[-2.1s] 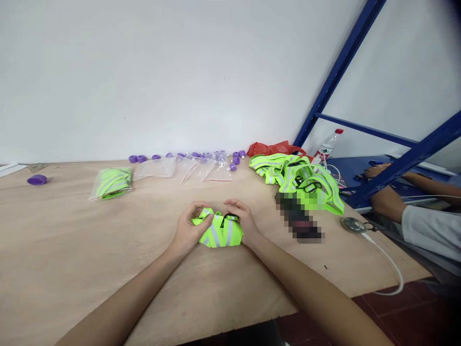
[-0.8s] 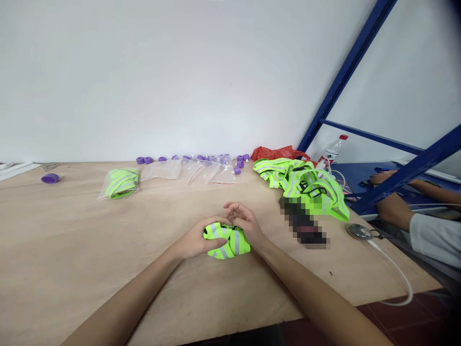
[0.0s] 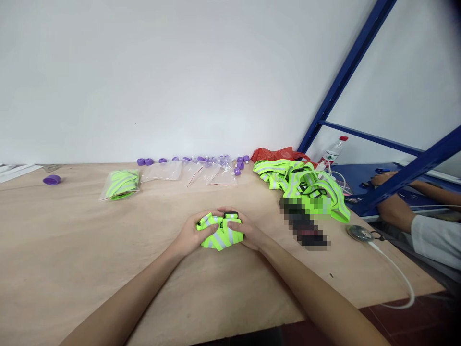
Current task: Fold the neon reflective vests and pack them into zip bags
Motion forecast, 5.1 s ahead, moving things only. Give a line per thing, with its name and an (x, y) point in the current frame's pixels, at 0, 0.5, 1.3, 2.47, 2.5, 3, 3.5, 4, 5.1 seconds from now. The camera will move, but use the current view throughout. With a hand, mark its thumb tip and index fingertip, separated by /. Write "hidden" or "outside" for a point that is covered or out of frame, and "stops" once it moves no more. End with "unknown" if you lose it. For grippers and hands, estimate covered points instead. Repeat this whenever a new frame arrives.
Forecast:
folded neon reflective vest: (220, 232) (221, 230) (228, 215) (230, 216) (231, 216) (228, 219) (225, 232) (223, 235) (229, 217)
left hand: (219, 224)/(222, 216) (220, 221)/(211, 201) (210, 213)/(213, 204) (220, 223)/(214, 200) (221, 224)/(215, 201) (218, 220)/(222, 204) (216, 216)/(222, 208) (216, 210)/(225, 205) (174, 187)/(170, 186)
right hand: (226, 223)/(220, 212) (223, 232)/(217, 213) (229, 216)/(232, 203) (234, 215)/(236, 206) (234, 214)/(236, 206) (227, 216)/(229, 207) (220, 228)/(221, 216) (219, 233)/(217, 217) (230, 217)/(232, 205)

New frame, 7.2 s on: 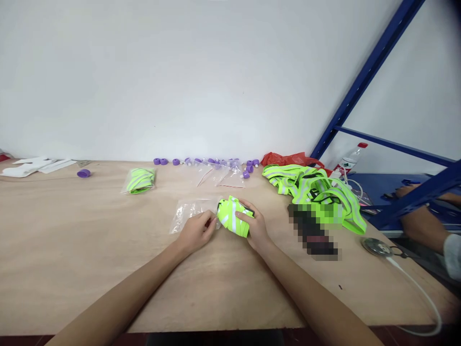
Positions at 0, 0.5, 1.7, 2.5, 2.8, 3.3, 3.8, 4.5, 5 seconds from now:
folded neon reflective vest: (235, 216) (231, 223) (235, 218) (230, 217) (219, 207) (218, 208) (216, 207) (211, 200) (211, 200)
clear zip bag: (193, 214) (194, 207) (200, 189) (209, 197) (202, 193) (204, 191) (205, 192) (213, 195) (210, 195)
left hand: (215, 218)/(212, 225) (216, 220)/(214, 228) (226, 207)/(227, 203) (237, 219)/(234, 210) (227, 212)/(223, 205) (226, 211)/(223, 207) (227, 213)/(225, 208) (232, 217)/(229, 218) (231, 215)/(228, 210)
right hand: (234, 213)/(238, 201) (229, 219)/(231, 206) (235, 215)/(241, 203) (236, 213)/(244, 199) (230, 214)/(231, 202) (230, 219)/(232, 208) (230, 217)/(231, 213) (231, 228)/(227, 208) (231, 217)/(227, 210)

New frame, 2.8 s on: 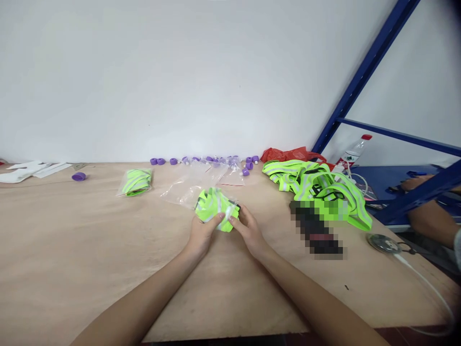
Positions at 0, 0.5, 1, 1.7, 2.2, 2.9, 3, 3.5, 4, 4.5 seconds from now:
folded neon reflective vest: (217, 209) (215, 210) (214, 208) (208, 202) stops
clear zip bag: (196, 196) (197, 194) (200, 195) (208, 198) (208, 198) (206, 201) (206, 203) (213, 203) stops
left hand: (225, 214)/(221, 206) (224, 213)/(222, 208) (225, 215)/(224, 209) (231, 218)/(227, 219) (229, 217)/(227, 211) (228, 217)/(225, 212) (228, 217)/(224, 211) (228, 220)/(226, 216) stops
right hand: (229, 216)/(229, 203) (228, 220)/(231, 208) (228, 219)/(230, 215) (230, 231)/(225, 209) (229, 219)/(226, 211) (226, 219)/(229, 221) (228, 218)/(230, 221) stops

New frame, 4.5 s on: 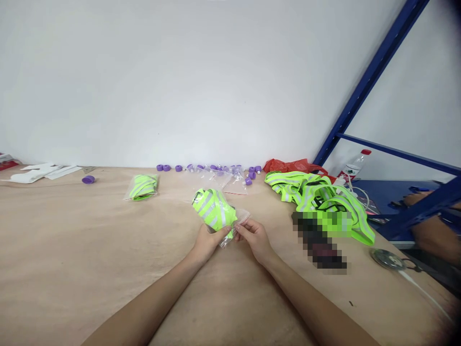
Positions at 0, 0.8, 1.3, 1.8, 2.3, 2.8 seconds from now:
right hand: (235, 224)/(236, 231) (235, 225)/(236, 231) (234, 225)/(235, 232) (234, 225)/(236, 232) (234, 226)/(235, 232) (247, 239)/(243, 231)

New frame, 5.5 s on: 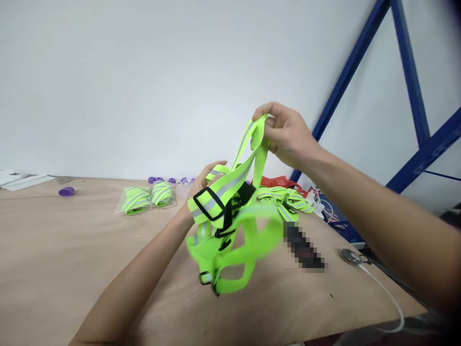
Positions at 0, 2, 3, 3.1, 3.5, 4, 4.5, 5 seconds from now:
neon reflective strap vest with black buckles: (232, 216) (257, 204) (235, 205) (235, 205) (255, 207) (253, 204) (235, 184) (230, 191)

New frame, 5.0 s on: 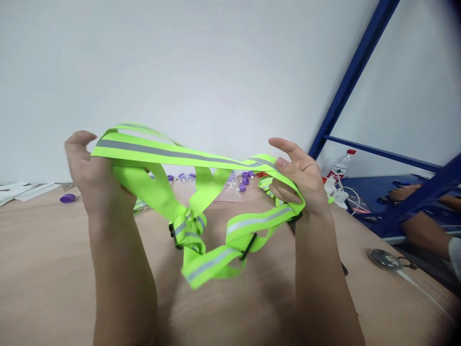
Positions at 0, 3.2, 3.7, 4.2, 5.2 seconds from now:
neon reflective strap vest with black buckles: (202, 197) hidden (156, 228) (170, 198) (246, 216)

